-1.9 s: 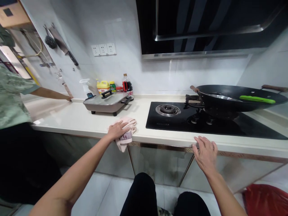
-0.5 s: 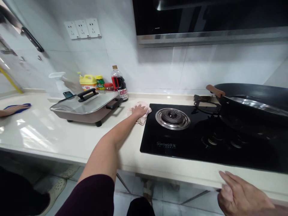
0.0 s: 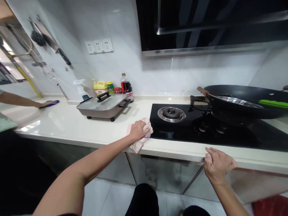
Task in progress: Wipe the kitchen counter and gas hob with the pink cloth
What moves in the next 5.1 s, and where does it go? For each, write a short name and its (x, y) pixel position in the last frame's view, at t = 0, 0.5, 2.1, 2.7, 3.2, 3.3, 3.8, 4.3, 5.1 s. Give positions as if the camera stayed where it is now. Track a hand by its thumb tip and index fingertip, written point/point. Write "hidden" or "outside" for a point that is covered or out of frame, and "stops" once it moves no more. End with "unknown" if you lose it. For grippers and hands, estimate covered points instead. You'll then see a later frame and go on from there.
pink cloth: (141, 133) (156, 130) (175, 104) (190, 113) (185, 129) (182, 132) (151, 119) (153, 133) (193, 138)
left hand: (149, 129)/(146, 128) (162, 129)/(160, 123) (185, 104)/(183, 104) (197, 118)/(196, 115) (195, 139)/(194, 133) (190, 142)/(190, 134) (156, 121)/(155, 117) (161, 137)/(162, 130) (197, 148)/(197, 144)
right hand: (208, 154)/(206, 149) (206, 153)/(205, 148) (205, 157)/(204, 148) (207, 153)/(204, 147) (207, 152)/(204, 148) (206, 152)/(204, 148) (206, 152)/(204, 147) (206, 153)/(204, 148) (194, 135)/(193, 129)

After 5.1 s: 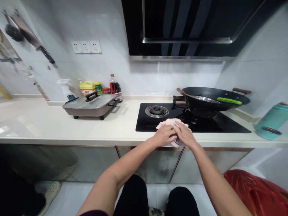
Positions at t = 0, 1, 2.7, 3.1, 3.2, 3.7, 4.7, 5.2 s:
pink cloth: (173, 129) (146, 136) (191, 116) (177, 111) (176, 111) (169, 120) (187, 120) (189, 122)
left hand: (176, 135)/(176, 133) (125, 126)/(125, 126) (127, 127)/(126, 129) stops
right hand: (174, 126)/(174, 122) (139, 142)/(144, 134) (185, 112)/(186, 114) (170, 111)/(173, 111) (169, 113)/(171, 112) (162, 126)/(162, 121) (185, 112)/(183, 113) (187, 126)/(186, 118)

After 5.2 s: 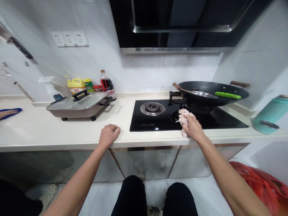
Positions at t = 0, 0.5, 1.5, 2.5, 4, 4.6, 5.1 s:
pink cloth: (185, 120) (179, 128) (164, 117) (177, 132) (156, 126) (159, 125) (129, 131)
left hand: (118, 128)/(119, 130) (119, 129)/(119, 130) (117, 127)/(119, 127) (115, 126)/(116, 128) (117, 126)/(117, 126) (178, 130)/(169, 122) (138, 135)/(133, 124)
right hand: (183, 124)/(183, 116) (171, 130)/(172, 122) (152, 116)/(158, 113) (172, 134)/(173, 128) (173, 126)/(172, 119) (185, 129)/(186, 125) (187, 130)/(187, 125)

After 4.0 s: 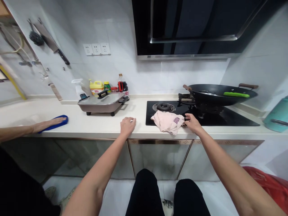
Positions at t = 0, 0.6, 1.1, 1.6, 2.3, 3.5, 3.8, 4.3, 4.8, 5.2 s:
pink cloth: (168, 122) (171, 122) (144, 125) (100, 130) (178, 136) (142, 133) (177, 134) (171, 134) (163, 132) (201, 132)
left hand: (134, 120)/(134, 120) (190, 125)/(180, 118) (153, 127)/(148, 119) (110, 128)/(106, 122) (182, 141)/(184, 129) (142, 141)/(144, 131) (177, 135)/(178, 130) (150, 123)/(150, 117) (143, 119)/(141, 122) (144, 120)/(142, 122)
right hand: (185, 122)/(183, 116) (196, 125)/(196, 122) (198, 126)/(197, 122) (197, 126)/(197, 122) (197, 125)/(196, 122) (194, 125)/(195, 122) (188, 127)/(186, 118) (166, 141)/(165, 127) (164, 137)/(159, 127) (204, 140)/(200, 127)

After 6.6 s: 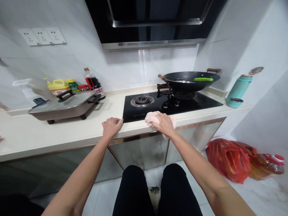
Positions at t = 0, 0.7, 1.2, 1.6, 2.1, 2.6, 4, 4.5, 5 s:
pink cloth: (158, 121) (185, 115) (141, 127) (198, 104) (203, 106) (188, 105) (149, 116) (150, 117) (155, 114)
left hand: (122, 120)/(121, 123) (122, 119)/(121, 123) (120, 118)/(120, 123) (121, 120)/(121, 123) (122, 120)/(121, 124) (121, 120)/(120, 124) (117, 118)/(118, 122) (162, 118)/(154, 108) (161, 116)/(156, 108)
right hand: (153, 123)/(155, 119) (176, 113)/(181, 109) (135, 127)/(135, 123) (197, 99)/(202, 99) (192, 101)/(196, 100) (180, 103)/(181, 100) (162, 110)/(161, 109) (172, 124)/(175, 116) (174, 129)/(175, 118)

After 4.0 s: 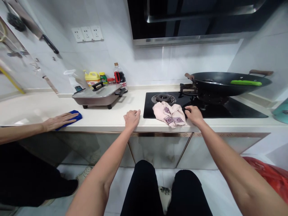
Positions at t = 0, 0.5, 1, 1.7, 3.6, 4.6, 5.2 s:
pink cloth: (169, 114) (170, 115) (175, 113) (131, 117) (110, 125) (156, 106) (177, 119)
left hand: (139, 111)/(139, 115) (184, 118)/(176, 106) (183, 116)/(178, 107) (130, 116)/(127, 112) (106, 135)/(108, 121) (164, 109)/(159, 102) (185, 128)/(182, 120)
right hand: (185, 109)/(184, 108) (195, 126)/(198, 118) (195, 132)/(198, 121) (199, 130)/(197, 120) (201, 131)/(199, 121) (200, 129)/(202, 118) (200, 129)/(202, 118)

